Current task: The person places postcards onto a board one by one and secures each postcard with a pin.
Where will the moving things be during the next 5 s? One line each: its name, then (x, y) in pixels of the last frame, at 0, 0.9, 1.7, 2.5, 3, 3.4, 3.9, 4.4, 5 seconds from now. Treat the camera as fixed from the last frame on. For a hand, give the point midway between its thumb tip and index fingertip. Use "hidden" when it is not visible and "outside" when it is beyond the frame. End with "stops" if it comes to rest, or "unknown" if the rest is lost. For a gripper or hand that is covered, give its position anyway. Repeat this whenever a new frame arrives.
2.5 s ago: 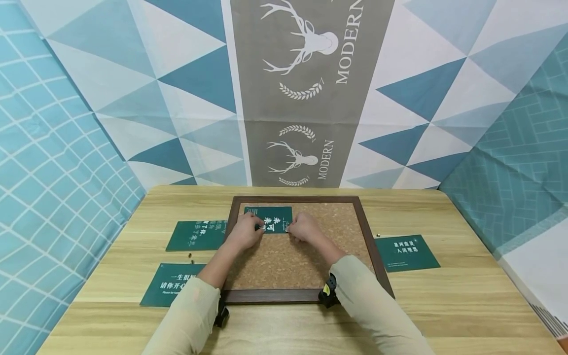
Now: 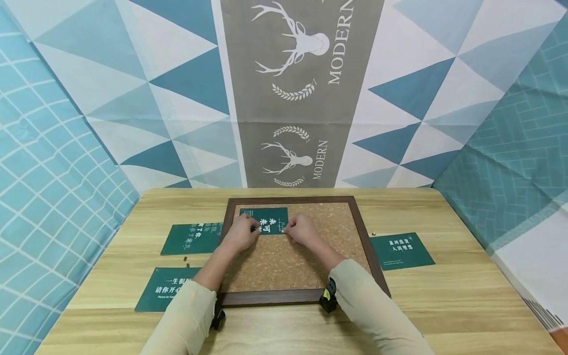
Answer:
left hand: (254, 231) (254, 229) (245, 228) (233, 226) (227, 227) (220, 228) (219, 229) (221, 232) (222, 234)
right hand: (281, 233) (284, 228) (302, 223) (329, 218) (354, 214) (373, 218) (397, 226) (415, 237) (415, 243)

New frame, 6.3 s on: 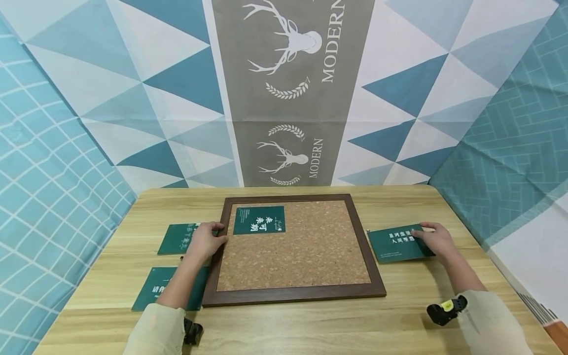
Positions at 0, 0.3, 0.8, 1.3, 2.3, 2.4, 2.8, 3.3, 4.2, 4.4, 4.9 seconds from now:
green postcard with two lines of white text: (401, 244) (404, 237) (396, 229) (386, 222) (368, 215) (366, 215) (360, 213) (351, 211) (339, 213) (336, 214) (330, 214)
right hand: (417, 228) (424, 224) (417, 214) (406, 208) (387, 201) (386, 201) (380, 200) (371, 198) (359, 200) (356, 200) (349, 199)

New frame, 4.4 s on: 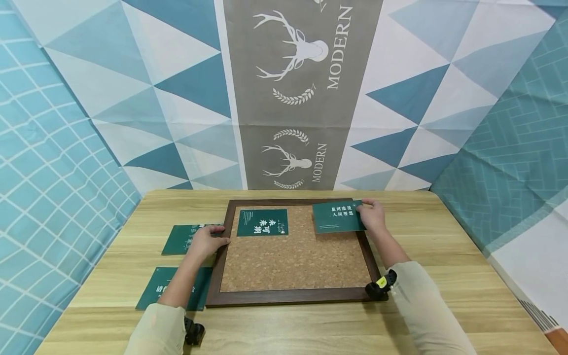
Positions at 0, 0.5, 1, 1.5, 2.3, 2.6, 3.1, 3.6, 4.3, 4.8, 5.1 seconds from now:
green postcard with two lines of white text: (339, 217) (334, 217) (328, 218) (324, 218) stops
right hand: (359, 204) (352, 203) (346, 204) (342, 206) (338, 210) (337, 211) (337, 211) (336, 212) (342, 209) (352, 210) (356, 214)

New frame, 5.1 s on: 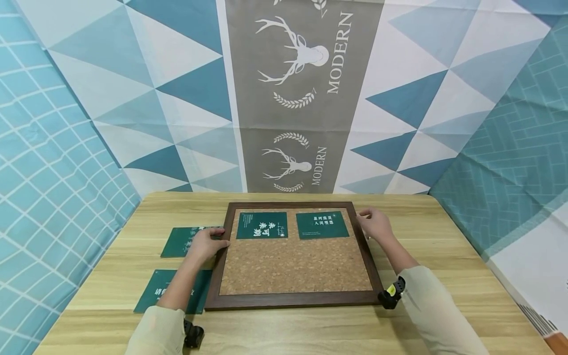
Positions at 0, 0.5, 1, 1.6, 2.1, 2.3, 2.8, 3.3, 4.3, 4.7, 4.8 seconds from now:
left hand: (219, 238) (219, 238) (219, 238) (219, 238) (219, 238) (219, 238) (219, 238) (219, 238) (220, 234) (220, 227) (221, 227)
right hand: (356, 217) (363, 222) (369, 230) (370, 238) (368, 240) (367, 241) (367, 241) (367, 240) (367, 233) stops

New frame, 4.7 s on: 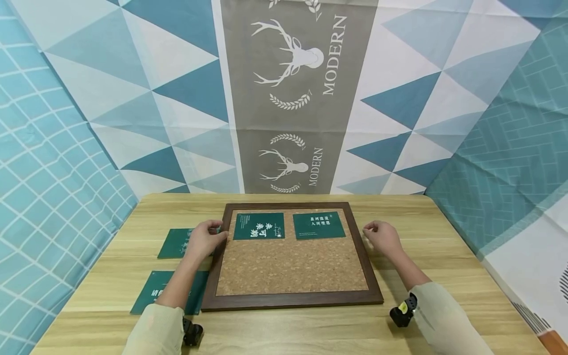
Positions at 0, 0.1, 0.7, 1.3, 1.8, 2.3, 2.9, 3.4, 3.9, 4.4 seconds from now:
small metal pushpin: (364, 230) (363, 230) (361, 227) (357, 225) (355, 225) (352, 225) (349, 226) (345, 225) (343, 227) (342, 230)
left hand: (217, 228) (218, 228) (228, 224) (235, 224) (243, 223) (251, 222) (262, 222) (272, 222) (282, 225) (292, 230)
right hand: (362, 231) (361, 231) (359, 228) (355, 227) (353, 227) (351, 227) (348, 227) (343, 228) stops

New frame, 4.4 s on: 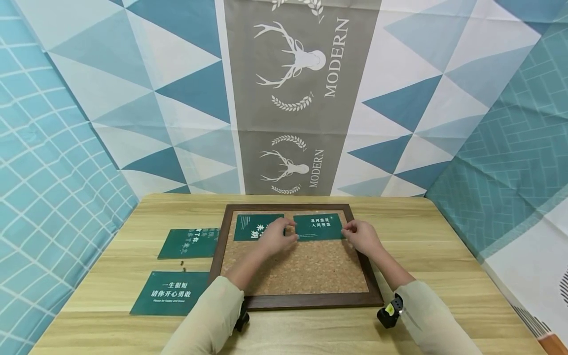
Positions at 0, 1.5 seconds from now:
left hand: (293, 232) (300, 241)

